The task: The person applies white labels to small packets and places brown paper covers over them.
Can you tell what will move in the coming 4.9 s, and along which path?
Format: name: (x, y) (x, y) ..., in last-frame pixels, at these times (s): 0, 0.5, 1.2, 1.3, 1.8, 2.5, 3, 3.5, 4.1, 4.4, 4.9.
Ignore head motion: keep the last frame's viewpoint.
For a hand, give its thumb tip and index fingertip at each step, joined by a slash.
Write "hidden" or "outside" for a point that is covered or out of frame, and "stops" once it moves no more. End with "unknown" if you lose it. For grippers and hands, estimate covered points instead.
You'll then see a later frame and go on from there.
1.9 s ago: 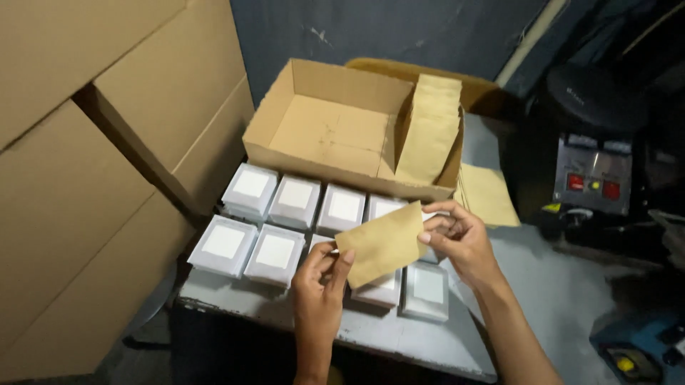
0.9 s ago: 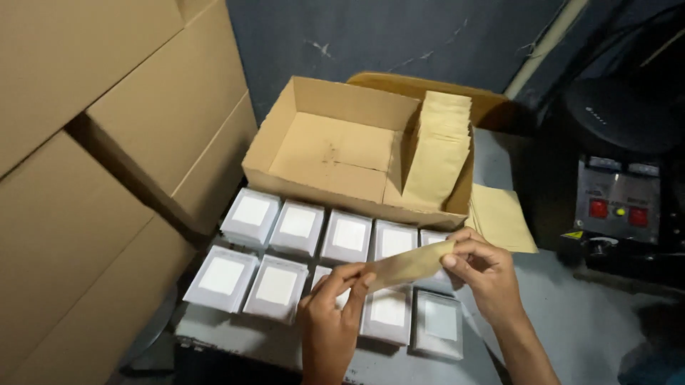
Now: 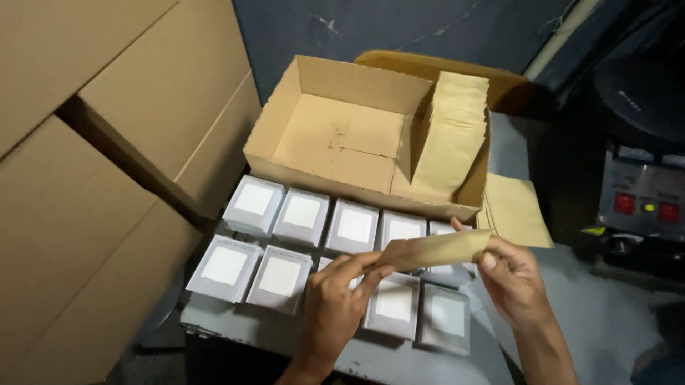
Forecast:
brown paper pouch: (433, 250) (418, 260) (404, 275) (400, 277) (406, 276) (382, 309) (294, 377) (235, 346) (246, 340) (270, 323) (330, 312)
white sachet: (445, 317) (445, 317) (445, 317) (445, 317) (445, 317) (445, 317) (445, 317) (445, 317) (451, 319) (461, 324) (453, 342)
left hand: (391, 271)/(382, 258) (370, 261)/(373, 261) (360, 279)/(362, 271) (355, 284)/(354, 270) (356, 304)/(351, 292) (312, 341)/(304, 294) outside/(279, 294) outside/(223, 287) outside/(233, 282) (248, 360)/(258, 279) (317, 333)/(312, 265)
right hand: (484, 257)/(460, 243) (468, 263)/(453, 261) (463, 268)/(445, 266) (458, 272)/(442, 268) (458, 290)/(432, 255) (460, 354)/(414, 275) outside (410, 375)/(421, 355) (421, 364)/(455, 357) (451, 374)/(480, 364) outside

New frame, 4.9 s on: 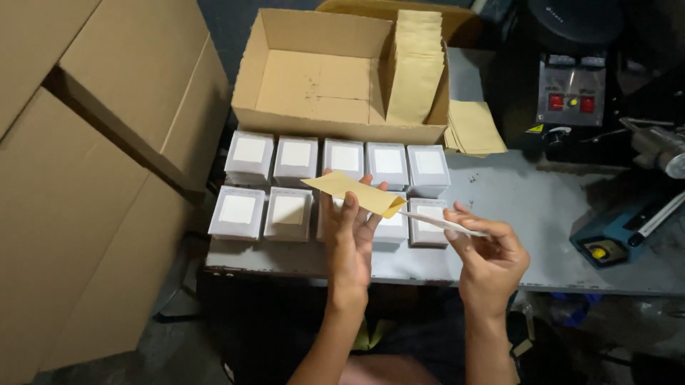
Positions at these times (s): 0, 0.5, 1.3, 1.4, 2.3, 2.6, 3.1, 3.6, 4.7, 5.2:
brown paper pouch: (354, 194) (370, 180) (372, 180) (370, 179) (425, 179) (415, 193) (437, 99) (421, 90) (415, 87) (415, 87)
white sachet: (442, 224) (424, 213) hidden hidden hidden hidden hidden hidden hidden hidden
brown paper pouch: (475, 127) (475, 127) (475, 127) (475, 127) (475, 127) (475, 127) (475, 127) (475, 127) (475, 127) (465, 117)
left hand: (351, 199)/(330, 169) (377, 183)/(341, 155) (375, 181)/(354, 165) (375, 182)/(354, 166) (372, 166)/(370, 154) (399, 185)/(392, 172) (412, 87)/(412, 81) (397, 79)/(401, 69) (399, 69)/(395, 38) (416, 126)/(412, 115)
right hand: (448, 229)/(462, 226) (439, 213)/(434, 209) (415, 204)/(424, 179) (411, 203)/(415, 170) (444, 179)/(452, 168) (438, 187)/(447, 167) (477, 91)/(481, 81) (449, 79)/(452, 72) (473, 107)/(489, 92) (454, 127)/(474, 113)

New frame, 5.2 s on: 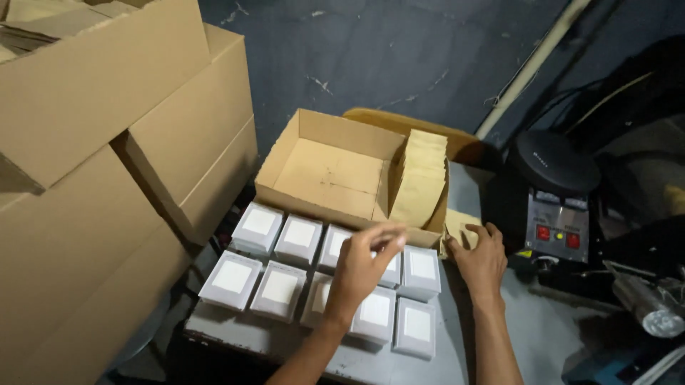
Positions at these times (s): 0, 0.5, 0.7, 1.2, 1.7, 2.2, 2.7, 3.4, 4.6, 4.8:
brown paper pouch: (462, 229) (474, 202) (429, 211) (393, 256) (374, 248) (368, 239) (372, 241) (373, 243) (373, 246) (374, 251)
left hand: (409, 238)/(408, 226) (409, 278)/(415, 265) (418, 282)/(402, 246) (387, 276)/(371, 298) (359, 264)/(357, 263) (359, 268)/(347, 241) (359, 266)/(351, 260) (352, 254)/(352, 260) (360, 264)/(363, 261) (360, 264)/(362, 261)
right hand: (448, 238)/(468, 229) (482, 220)/(505, 205) (450, 254)/(494, 218) (412, 261)/(422, 228) (410, 268)/(413, 244) (426, 249)/(423, 254) (404, 257)/(419, 235) (401, 266)/(417, 257) (406, 264)/(396, 257) (415, 270)/(402, 264)

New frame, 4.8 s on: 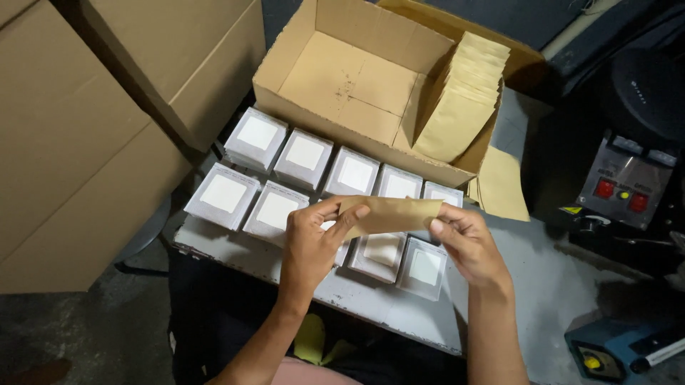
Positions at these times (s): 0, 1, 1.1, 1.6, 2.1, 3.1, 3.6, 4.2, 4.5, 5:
brown paper pouch: (390, 215) (409, 203) (408, 204) (404, 215) (399, 202) (331, 209) (330, 211) (318, 213) (324, 217) (344, 224)
white sachet: (424, 267) (424, 267) (424, 267) (424, 267) (424, 267) (424, 267) (425, 270) (424, 273) (384, 267) (397, 267)
left hand: (365, 206)/(369, 203) (369, 215)/(366, 210) (369, 216)/(367, 212) (359, 218)/(362, 214) (338, 214)/(306, 159) (342, 230)/(310, 160) (339, 234)/(304, 163) (307, 216)/(303, 175) (315, 219)/(309, 179) (348, 239)/(322, 182)
right hand: (433, 219)/(418, 209) (456, 214)/(441, 205) (456, 214)/(442, 202) (444, 233)/(426, 200) (447, 271)/(439, 225) (411, 278)/(448, 260) (404, 282)/(450, 274) (428, 280)/(449, 275) (403, 274)/(411, 267) (410, 269)/(399, 257)

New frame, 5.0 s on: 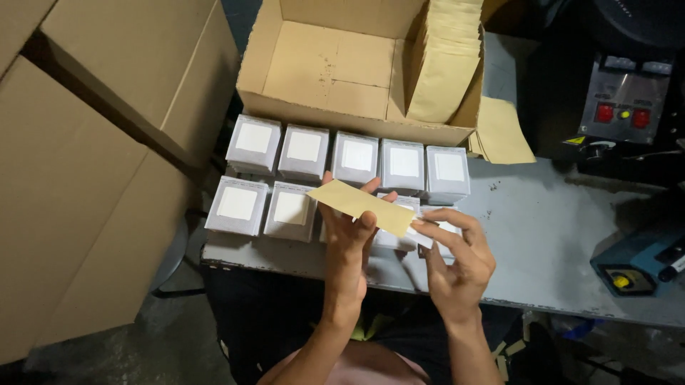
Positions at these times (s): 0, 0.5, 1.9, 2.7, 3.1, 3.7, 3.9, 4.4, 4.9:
brown paper pouch: (361, 206) (364, 207) (392, 206) (489, 72) (453, 89) (453, 89) (448, 90) (442, 91) (447, 88)
left hand: (369, 219)/(330, 172) (369, 215)/(334, 173) (362, 196)/(358, 187) (470, 52)/(468, 45) (434, 69)/(435, 64) (428, 69)/(437, 56) (418, 76)/(424, 66) (403, 97)/(403, 100) (415, 116)/(407, 97)
right hand: (431, 233)/(419, 225) (421, 231)/(426, 210) (414, 240)/(408, 224) (519, 69)/(536, 57) (484, 76)/(490, 73) (494, 74)/(504, 61) (507, 96)/(513, 84) (481, 78)/(485, 68) (487, 65)/(489, 60)

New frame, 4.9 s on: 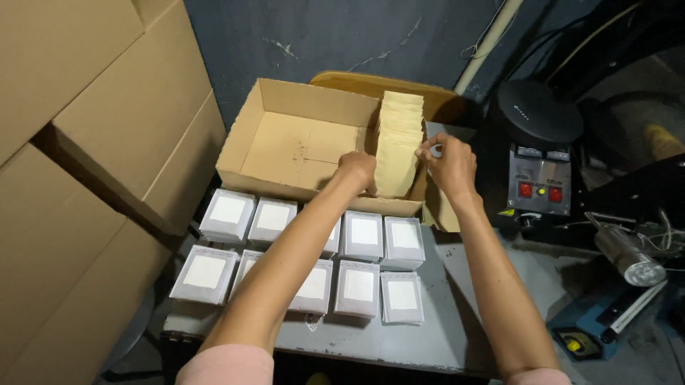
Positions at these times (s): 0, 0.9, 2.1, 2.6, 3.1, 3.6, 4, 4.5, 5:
left hand: (373, 191)/(367, 176) (369, 169)/(366, 166) (372, 183)/(367, 175) (375, 175)/(368, 172) (376, 168)/(369, 172) (373, 171)/(368, 169) (371, 168)/(368, 166) (378, 159)/(368, 146) (365, 239)/(356, 209)
right hand: (423, 154)/(424, 150) (389, 188)/(390, 183) (391, 195)/(395, 192) (385, 187)/(387, 189) (391, 174)/(392, 176) (388, 185)/(387, 185) (393, 183)/(384, 180) (448, 191)/(450, 184) (427, 211)/(446, 202)

